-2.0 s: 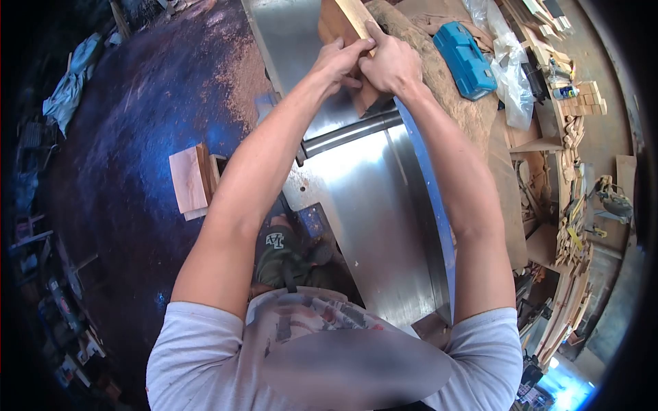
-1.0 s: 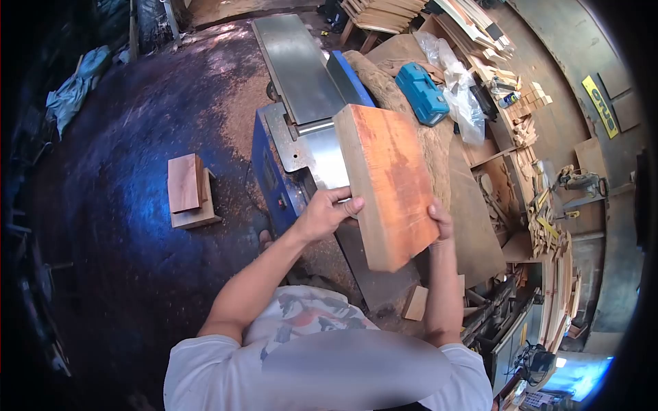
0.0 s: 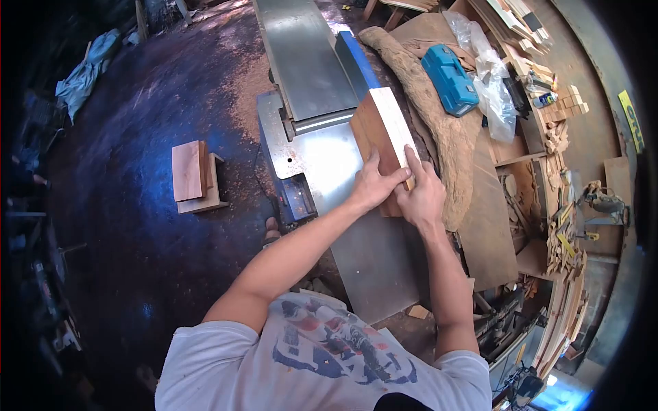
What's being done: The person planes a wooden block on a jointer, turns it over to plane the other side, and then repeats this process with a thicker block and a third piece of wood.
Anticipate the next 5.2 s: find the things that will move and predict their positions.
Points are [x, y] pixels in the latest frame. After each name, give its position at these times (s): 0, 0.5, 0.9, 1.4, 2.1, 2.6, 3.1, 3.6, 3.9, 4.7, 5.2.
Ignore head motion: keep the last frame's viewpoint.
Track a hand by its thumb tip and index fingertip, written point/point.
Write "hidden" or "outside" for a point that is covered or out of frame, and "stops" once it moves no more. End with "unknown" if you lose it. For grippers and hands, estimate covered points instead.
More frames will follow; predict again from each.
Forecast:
orange wooden block with dark stain: [382, 142] [375, 122] [367, 102] [357, 81] [345, 56] [340, 43] [277, 154] [234, 210] [220, 212] [193, 180] [169, 236]
pale pink wooden block: [187, 171] [187, 171] [187, 171] [187, 171] [187, 171] [187, 171] [187, 171] [187, 171] [185, 171] [179, 151] [152, 209]
left hand: [410, 171]/[372, 148] [398, 144]/[364, 130] [387, 120]/[362, 114] [375, 91]/[365, 92] [359, 58]/[349, 65] [342, 41]/[335, 47] [199, 260]/[200, 205] [180, 227]/[181, 220] [184, 192]/[174, 202] [177, 195]/[181, 195] [163, 252]/[167, 252]
right hand: [401, 181]/[408, 147] [391, 156]/[398, 122] [382, 134]/[388, 100] [372, 105]/[376, 76] [356, 70]/[360, 46] [344, 53]/[352, 29] [313, 189]/[290, 161] [238, 228]/[242, 215] [217, 220]/[232, 208] [186, 191]/[193, 175] [198, 183]/[217, 175]

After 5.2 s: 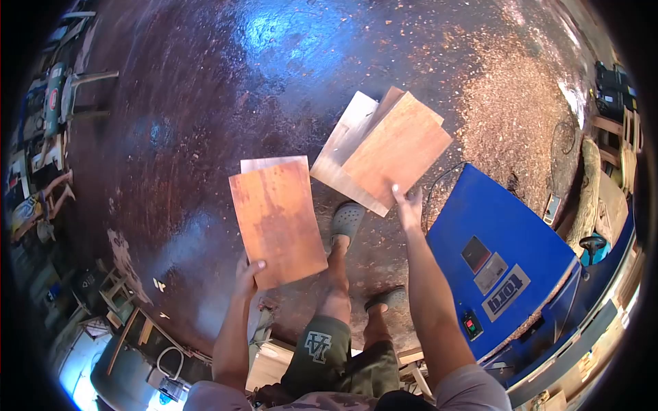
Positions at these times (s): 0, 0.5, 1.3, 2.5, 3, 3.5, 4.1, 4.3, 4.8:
orange wooden block with dark stain: [278, 223] [335, 168] [338, 154] stops
pale pink wooden block: [273, 163] [328, 111] hidden hidden hidden hidden hidden hidden hidden
thick orange-brown live-edge block: [397, 150] [417, 152] [451, 407] outside outside outside [511, 407] [515, 405] [527, 397]
left hand: [264, 267]/[261, 247] [315, 201]/[314, 179] [395, 396]/[407, 351] outside/[503, 410] outside outside [510, 409]/[523, 396] [513, 408]/[528, 394] [527, 400]/[543, 384]
right hand: [393, 186]/[417, 185] [422, 184]/[428, 173] [439, 388]/[438, 358] outside outside outside outside outside/[506, 408] [507, 405]/[517, 402]

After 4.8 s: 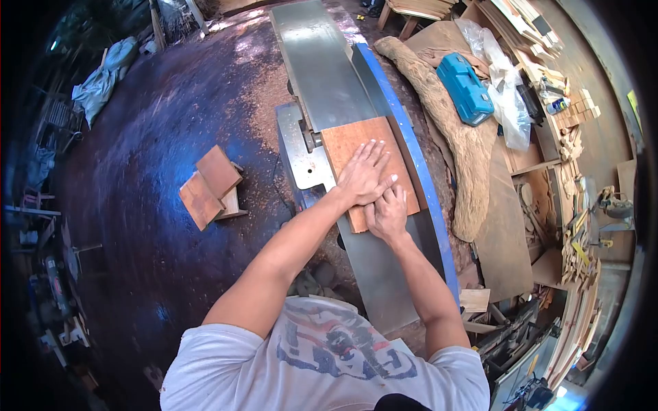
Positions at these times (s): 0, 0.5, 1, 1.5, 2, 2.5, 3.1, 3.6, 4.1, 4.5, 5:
thick orange-brown live-edge block: [370, 173] [363, 154] [354, 131] [343, 104] [335, 84] [310, 59] [195, 127] [369, 253] [391, 239] [380, 211] [371, 178]
left hand: [392, 175]/[386, 150] [386, 156]/[379, 133] [376, 127]/[370, 110] [361, 94]/[358, 83] [352, 72]/[348, 65] [300, 60]/[291, 64] [196, 152]/[235, 146] [334, 248]/[343, 245] [374, 255]/[353, 232] [395, 205]/[390, 179] [385, 171]/[378, 145]
right hand: [368, 204]/[372, 189] [363, 182]/[364, 170] [355, 153]/[358, 142] [344, 122]/[349, 111] [335, 98]/[340, 89] [301, 73]/[305, 62] [349, 243]/[345, 236] [363, 320]/[388, 291] [386, 272]/[395, 257] [383, 239]/[388, 221] [373, 204]/[377, 187]

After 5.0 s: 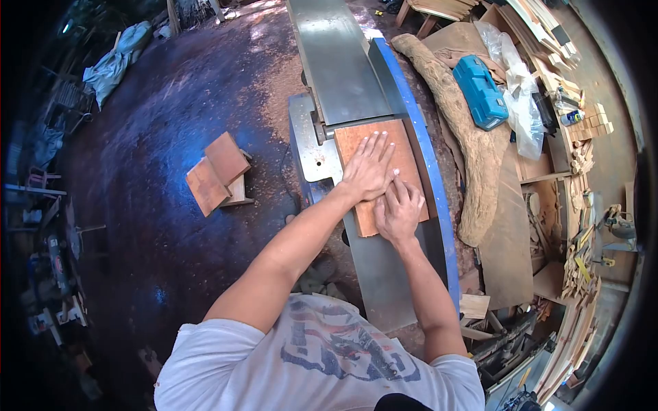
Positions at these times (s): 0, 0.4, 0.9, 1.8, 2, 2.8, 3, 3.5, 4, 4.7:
thick orange-brown live-edge block: [380, 176] [379, 170] [376, 160] [369, 134] [367, 126] [359, 101] [357, 95] [353, 86] [347, 69] [275, 65]
right hand: [381, 203]/[387, 185] [380, 195]/[386, 178] [379, 183]/[382, 170] [370, 154]/[374, 142] [367, 146]/[372, 133] [355, 117]/[366, 101] [353, 110]/[364, 95] [349, 98]/[360, 83] [342, 80]/[354, 68] [251, 98]/[246, 88]

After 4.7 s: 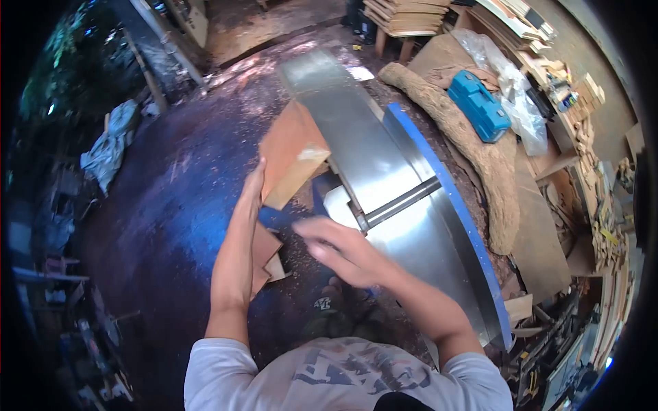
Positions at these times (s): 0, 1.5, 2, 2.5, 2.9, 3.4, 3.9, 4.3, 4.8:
thick orange-brown live-edge block: [293, 154] [475, 278] [458, 235] [445, 211] [435, 191] [419, 164] [408, 148] [400, 136] [388, 125]
left hand: [263, 158]/[277, 164] [495, 298]/[464, 272] [483, 259]/[444, 231] [471, 231]/[433, 208] [458, 203]/[419, 183] [431, 170]/[406, 152] [425, 150]/[394, 135] [415, 137]/[382, 126] [395, 131]/[375, 126]
right hand: [317, 249]/[300, 229] [489, 311]/[498, 276] [477, 262]/[476, 227] [467, 238]/[464, 200] [454, 216]/[450, 179] [438, 184]/[432, 152] [424, 162]/[417, 132] [416, 150]/[409, 122] [401, 131]/[403, 100]

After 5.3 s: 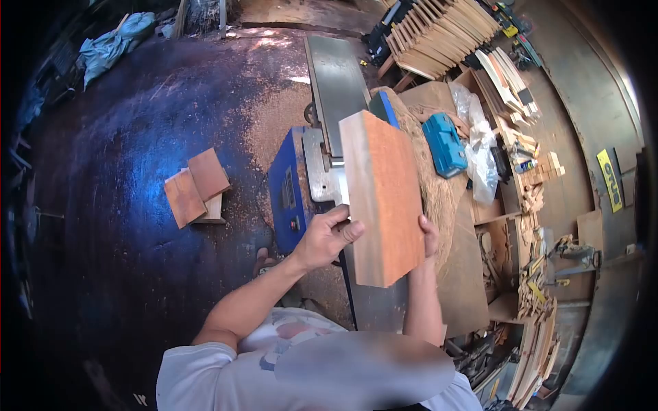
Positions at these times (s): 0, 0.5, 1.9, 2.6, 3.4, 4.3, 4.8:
thick orange-brown live-edge block: [382, 197] [410, 251] [404, 184] [400, 169] [394, 146] [387, 120] [383, 110]
left hand: [360, 224]/[366, 213] [394, 290]/[393, 267] [423, 203]/[393, 180] [420, 187]/[391, 168] [412, 160]/[384, 143] [401, 127]/[376, 116] [397, 115]/[375, 105]
right hand: [422, 216]/[400, 200] [440, 268]/[424, 251] [418, 205]/[428, 181] [414, 190]/[424, 166] [405, 163]/[416, 142] [395, 132]/[404, 119] [394, 119]/[400, 103]

